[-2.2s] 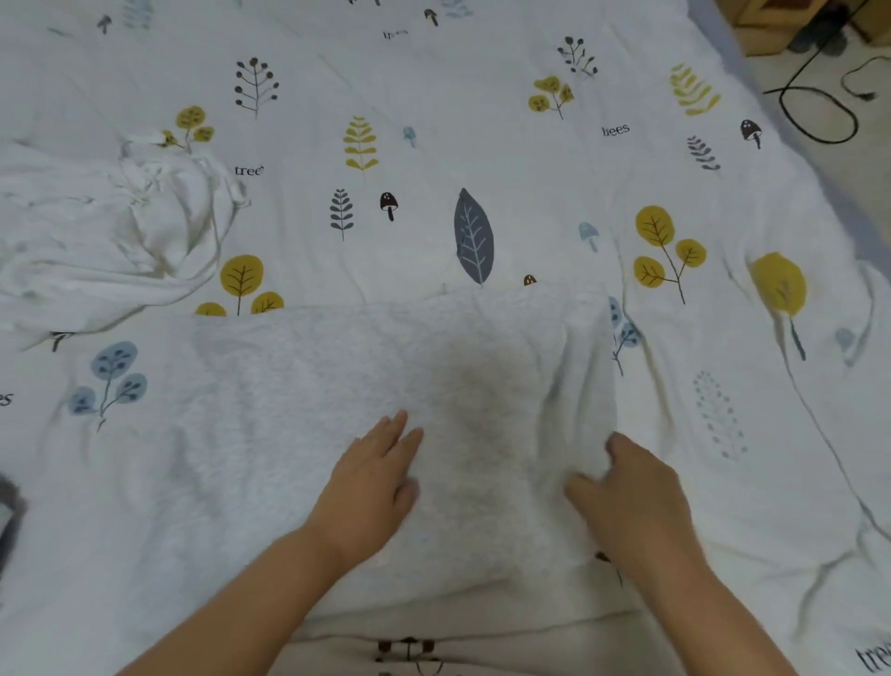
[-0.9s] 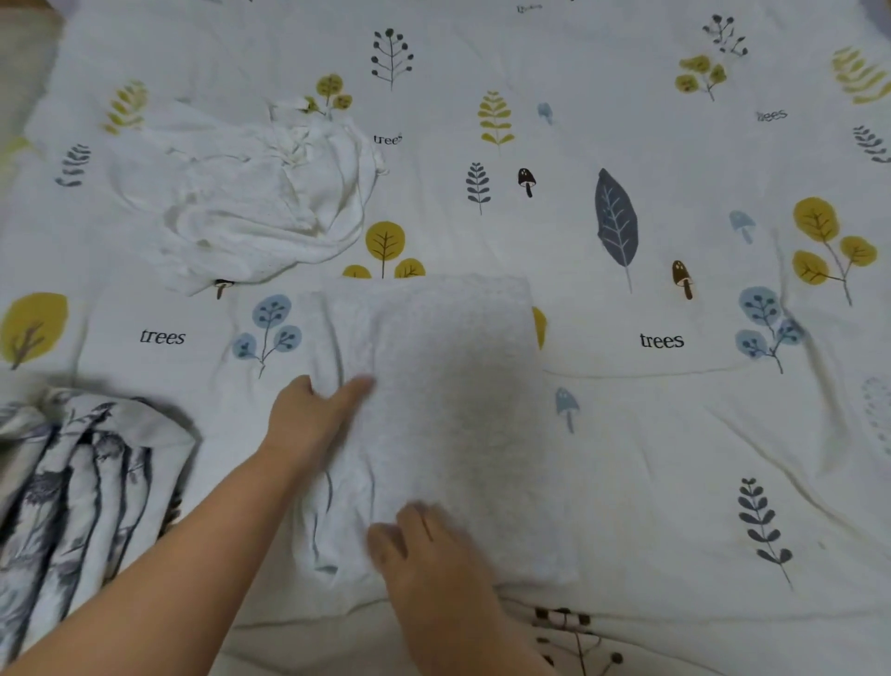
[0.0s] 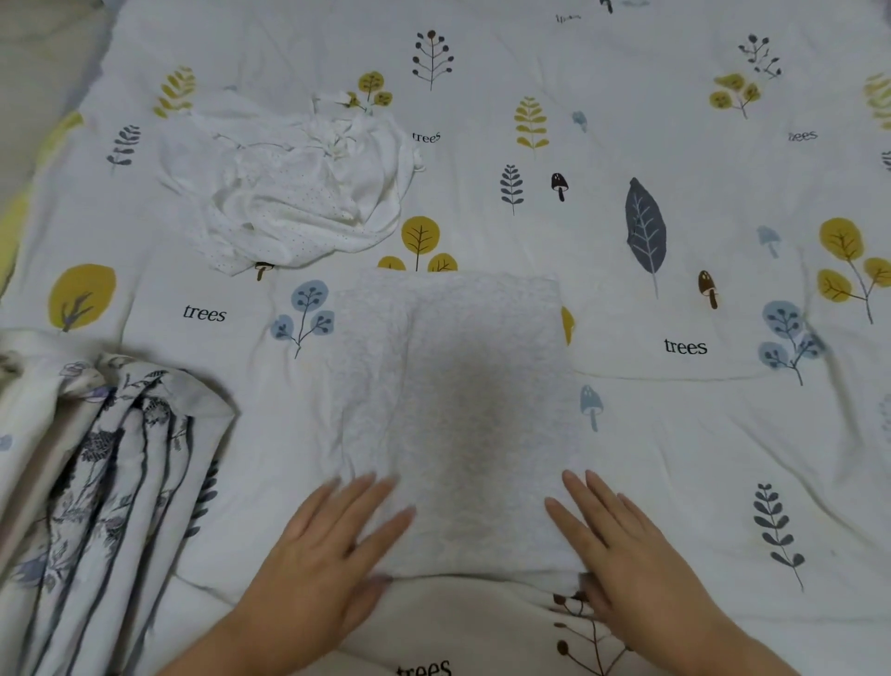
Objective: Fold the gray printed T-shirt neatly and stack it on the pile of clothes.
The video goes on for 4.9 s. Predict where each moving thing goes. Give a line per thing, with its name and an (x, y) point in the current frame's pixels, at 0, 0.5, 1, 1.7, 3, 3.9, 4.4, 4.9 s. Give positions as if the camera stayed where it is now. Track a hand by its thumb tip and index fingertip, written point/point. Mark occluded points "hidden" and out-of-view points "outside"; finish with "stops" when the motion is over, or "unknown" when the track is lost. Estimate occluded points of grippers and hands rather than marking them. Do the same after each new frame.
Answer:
light gray T-shirt: (457, 422) (462, 397) (458, 338) (461, 328) (406, 324) outside outside outside
left hand: (383, 576)/(403, 509) (371, 475)/(382, 479) (389, 277)/(376, 303) (427, 321)/(421, 273) (265, 328)/(229, 300) unknown
right hand: (601, 602)/(566, 510) (578, 473)/(570, 480) (539, 326)/(557, 310) (497, 326)/(515, 281) (517, 262)/(535, 263) unknown

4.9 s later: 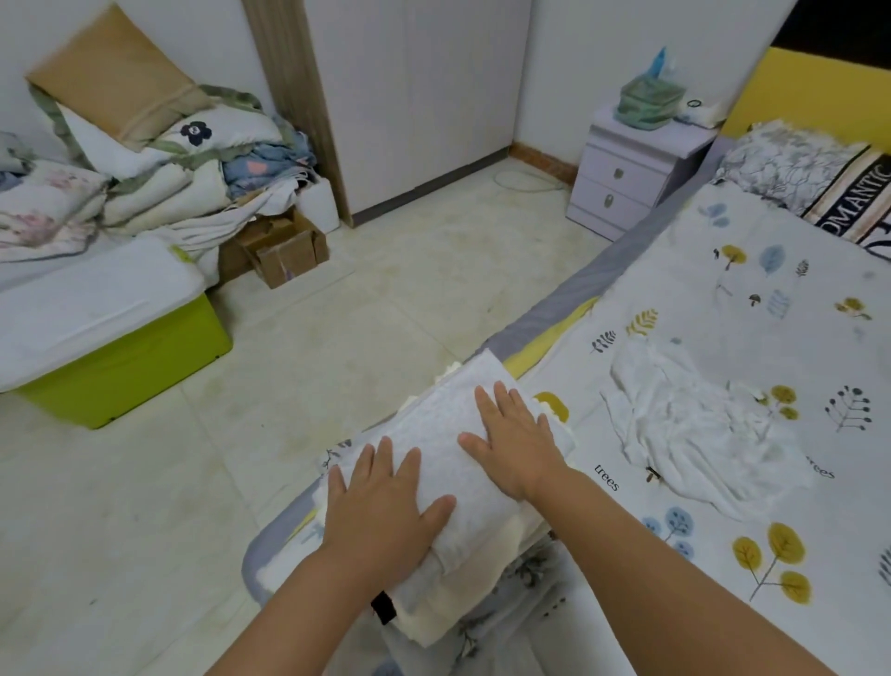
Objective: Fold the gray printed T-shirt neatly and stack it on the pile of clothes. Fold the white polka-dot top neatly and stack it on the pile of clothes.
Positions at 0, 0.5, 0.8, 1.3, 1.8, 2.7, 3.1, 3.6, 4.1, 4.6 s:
white polka-dot top: (703, 425) (703, 425) (703, 425) (703, 425) (696, 440) outside hidden hidden hidden hidden
left hand: (447, 488)/(412, 436) (601, 475)/(587, 431) (727, 516)/(707, 482) (697, 468)/(679, 442) (670, 465)/(670, 459) outside unknown
right hand: (459, 429)/(478, 384) (656, 485)/(648, 463) (805, 563)/(793, 547) (793, 538)/(799, 495) (727, 503)/(720, 494) outside unknown

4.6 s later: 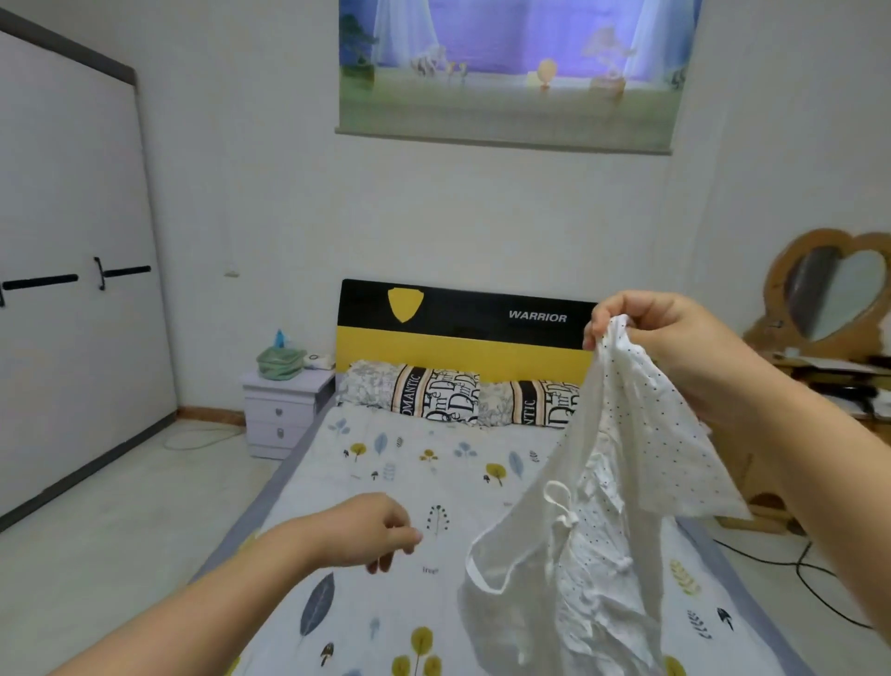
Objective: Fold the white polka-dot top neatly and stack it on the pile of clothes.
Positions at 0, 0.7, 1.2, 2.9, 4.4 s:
white polka-dot top: (592, 530) (574, 553) (497, 564) (559, 620) outside
left hand: (422, 529)/(405, 556) (475, 457)/(446, 483) (398, 363)/(397, 355) (355, 381)/(355, 397) (411, 593)/(402, 604)
right hand: (595, 344)/(596, 349) (671, 368)/(669, 373) (622, 455)/(650, 490) unknown

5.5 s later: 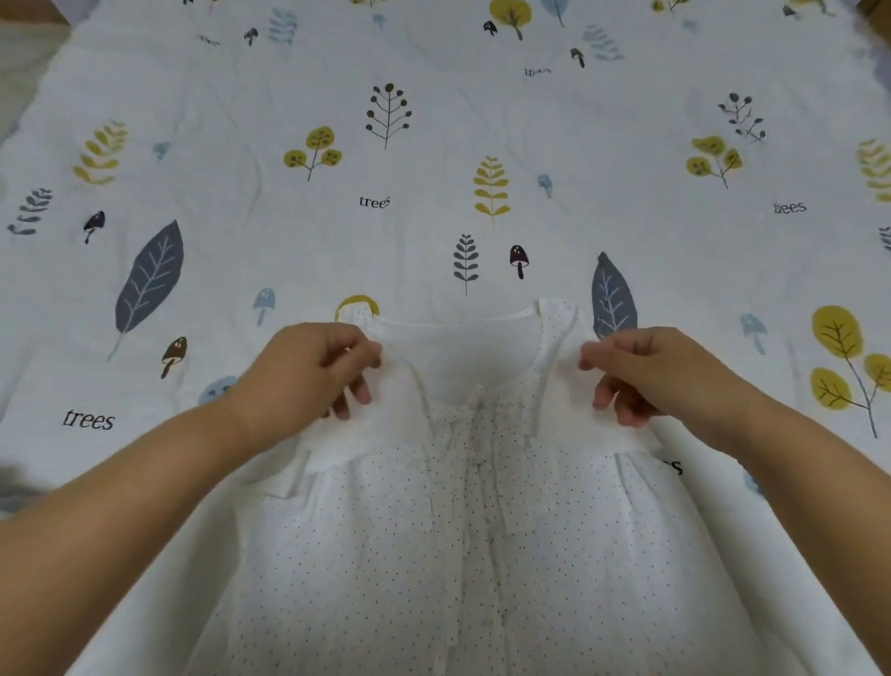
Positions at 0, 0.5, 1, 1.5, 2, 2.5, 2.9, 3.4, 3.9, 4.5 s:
white polka-dot top: (471, 509) (463, 498) (471, 483) (471, 483) (471, 514) (481, 526) (479, 536) (483, 463) (474, 376) (474, 353)
left hand: (372, 344)/(377, 374) (319, 335)/(313, 353) (382, 354)/(371, 306) (317, 458)/(295, 442) (227, 631)/(198, 621) (297, 668)/(357, 598) outside/(378, 644) (364, 495)/(387, 481) (346, 302)/(368, 297) (370, 352)/(349, 368)
right hand: (577, 351)/(581, 378) (582, 342)/(590, 352) (526, 343)/(548, 298) (644, 455)/(676, 406) (730, 639)/(748, 641) (617, 654)/(574, 569) outside/(588, 646) (597, 490)/(588, 523) (573, 318)/(562, 313) (569, 356)/(589, 347)

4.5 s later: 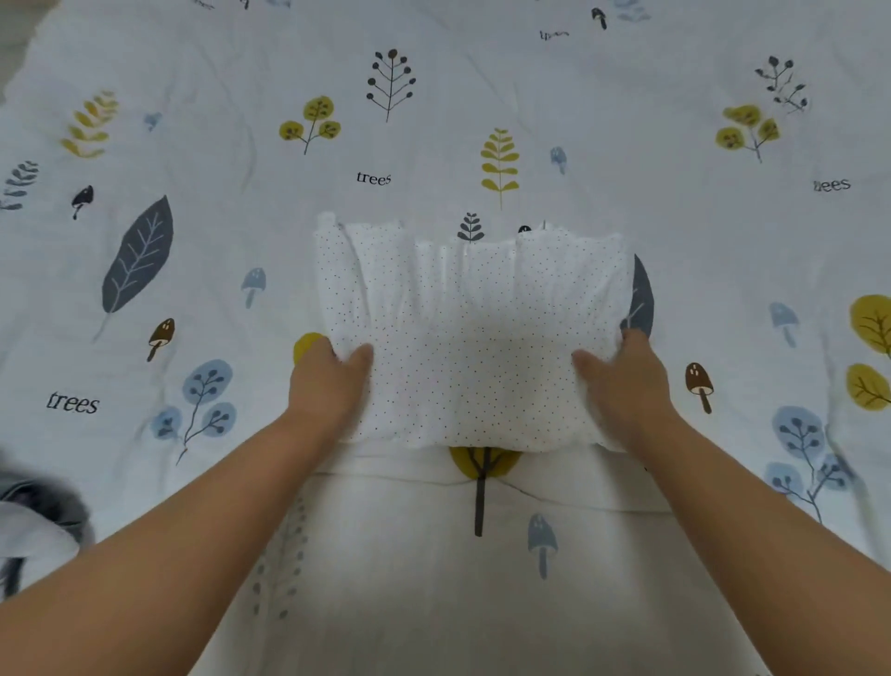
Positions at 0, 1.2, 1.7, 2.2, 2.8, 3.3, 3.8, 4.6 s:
white polka-dot top: (476, 342) (475, 468) (475, 468) (438, 468) (387, 457) (387, 457) (321, 522) hidden
left hand: (363, 338)/(343, 355) (440, 444)/(421, 375) (471, 511)/(464, 435) (447, 443)/(471, 428) (332, 438)/(331, 405) (349, 436)/(306, 371) (251, 504)/(256, 408) unknown
right hand: (578, 346)/(600, 337) (513, 436)/(539, 364) (604, 454)/(654, 402) (495, 481)/(493, 416) (419, 497)/(416, 441) (412, 431)/(439, 409) (369, 493)/(373, 451) unknown

